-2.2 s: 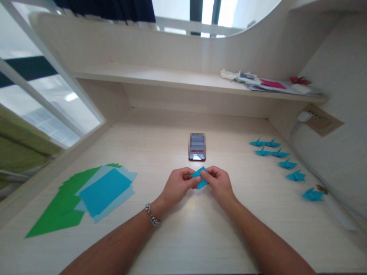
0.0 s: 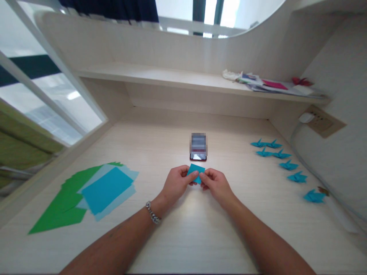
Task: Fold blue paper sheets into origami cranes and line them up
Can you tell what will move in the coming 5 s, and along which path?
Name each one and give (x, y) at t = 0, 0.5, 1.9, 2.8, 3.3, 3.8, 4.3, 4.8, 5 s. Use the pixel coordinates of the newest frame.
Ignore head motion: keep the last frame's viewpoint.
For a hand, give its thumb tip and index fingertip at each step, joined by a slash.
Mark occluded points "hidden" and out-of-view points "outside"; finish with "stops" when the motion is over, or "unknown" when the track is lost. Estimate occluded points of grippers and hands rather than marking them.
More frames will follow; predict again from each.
small folded blue origami paper: (196, 173) (197, 175) (198, 185) (196, 187) (197, 189) (197, 186) stops
left hand: (200, 174)/(199, 177) (195, 169)/(196, 172) (198, 181)/(197, 179) (194, 181)/(195, 179) (197, 184)/(196, 181) (194, 179)/(199, 178) (198, 178)/(198, 173) (198, 178)/(196, 175) (195, 175)/(196, 170)
right hand: (201, 173)/(203, 179) (201, 174)/(203, 178) (200, 181)/(198, 178) (201, 187)/(199, 180) (199, 184)/(198, 182) stops

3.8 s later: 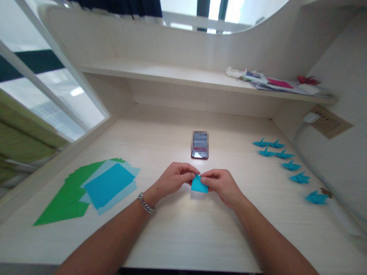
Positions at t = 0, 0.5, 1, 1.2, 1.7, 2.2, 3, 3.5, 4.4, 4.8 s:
small folded blue origami paper: (198, 184) (198, 182) (197, 183) (197, 182) (197, 181) (197, 183) (196, 182) (195, 182) (199, 178) (200, 176)
left hand: (196, 176)/(200, 175) (200, 176)/(199, 170) (199, 176)/(197, 172) (196, 172)/(197, 168) (196, 173)/(197, 168) (198, 173)/(197, 168) (199, 171)/(197, 167) (199, 174)/(196, 167) (203, 185)/(202, 173) (204, 182)/(201, 171)

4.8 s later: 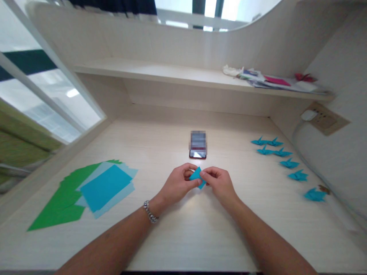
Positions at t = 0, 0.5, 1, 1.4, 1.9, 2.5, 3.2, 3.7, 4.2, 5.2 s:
small folded blue origami paper: (198, 176) (198, 180) (199, 183) (197, 177) (194, 173) (193, 180) (198, 187) (194, 179) (196, 177) (197, 167)
left hand: (203, 182)/(199, 171) (202, 186)/(199, 173) (202, 188)/(200, 174) (201, 183)/(197, 170) (199, 177)/(193, 165) (196, 170)/(195, 175) (199, 177)/(199, 179) (195, 169)/(193, 172) (195, 169)/(194, 172) (199, 173)/(198, 173)
right hand: (201, 174)/(201, 176) (201, 174)/(201, 176) (202, 174)/(201, 178) (201, 174)/(203, 178) (200, 175)/(203, 181) (201, 179)/(202, 183) (201, 179)/(200, 182) (204, 180)/(202, 182) (202, 175)/(202, 178) (200, 174)/(200, 176)

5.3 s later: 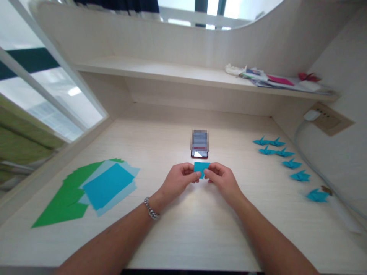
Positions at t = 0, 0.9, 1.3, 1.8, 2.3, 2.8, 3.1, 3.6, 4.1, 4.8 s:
small folded blue origami paper: (201, 168) (198, 181) stops
left hand: (202, 175)/(201, 174) (201, 178)/(200, 175) (201, 179)/(199, 179) (202, 179)/(200, 181) (201, 178)/(200, 180) (202, 180)/(200, 181) (203, 183)/(203, 181) (197, 173)/(202, 172) (201, 176)/(202, 175) (202, 180)/(201, 172)
right hand: (205, 172)/(204, 171) (205, 177)/(205, 175) (206, 178)/(207, 173) (208, 177)/(207, 174) (207, 178)/(207, 173) (211, 175)/(206, 174) (203, 180)/(202, 180) (205, 177)/(203, 178) (203, 178)/(203, 180) (203, 180)/(202, 178)

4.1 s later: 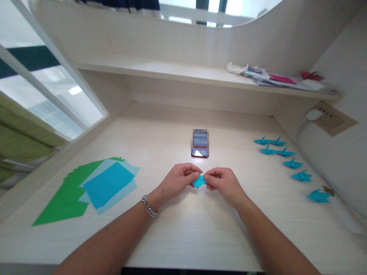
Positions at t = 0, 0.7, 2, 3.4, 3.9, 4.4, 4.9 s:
left hand: (201, 175)/(202, 174) (203, 179)/(201, 171) (201, 173)/(201, 177) (193, 183)/(196, 186) (202, 178)/(204, 181) (198, 177)/(199, 182) (199, 177)/(200, 180)
right hand: (204, 177)/(203, 179) (203, 179)/(202, 177) (207, 172)/(207, 176) (206, 182)/(206, 184) (207, 178)/(205, 181) (213, 182)/(209, 185) (207, 178)/(206, 180)

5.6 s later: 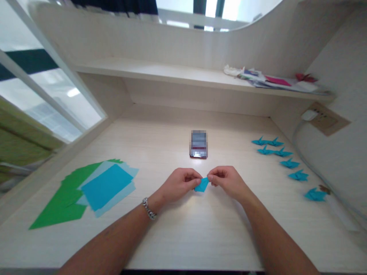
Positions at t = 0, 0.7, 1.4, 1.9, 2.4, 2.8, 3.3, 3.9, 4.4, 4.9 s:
small folded blue origami paper: (202, 185) (203, 172) (201, 169) (200, 174) (202, 175) (202, 175) (202, 174) (199, 174) (199, 174) (203, 169)
left hand: (202, 182)/(204, 183) (200, 175)/(205, 173) (200, 172)/(200, 178) (200, 171)/(200, 175) (202, 172)/(200, 173) (201, 172)/(200, 173) (202, 173)/(200, 174) (198, 168)/(199, 171) (197, 167)/(197, 172) (204, 180)/(201, 159)
right hand: (208, 179)/(208, 180) (204, 173)/(209, 164) (207, 168)/(203, 168) (205, 170)/(204, 173) (207, 171)/(205, 173) (208, 172)/(204, 171) (208, 171)/(205, 172) (207, 172)/(203, 168) (205, 172)/(203, 172) (205, 169)/(208, 173)

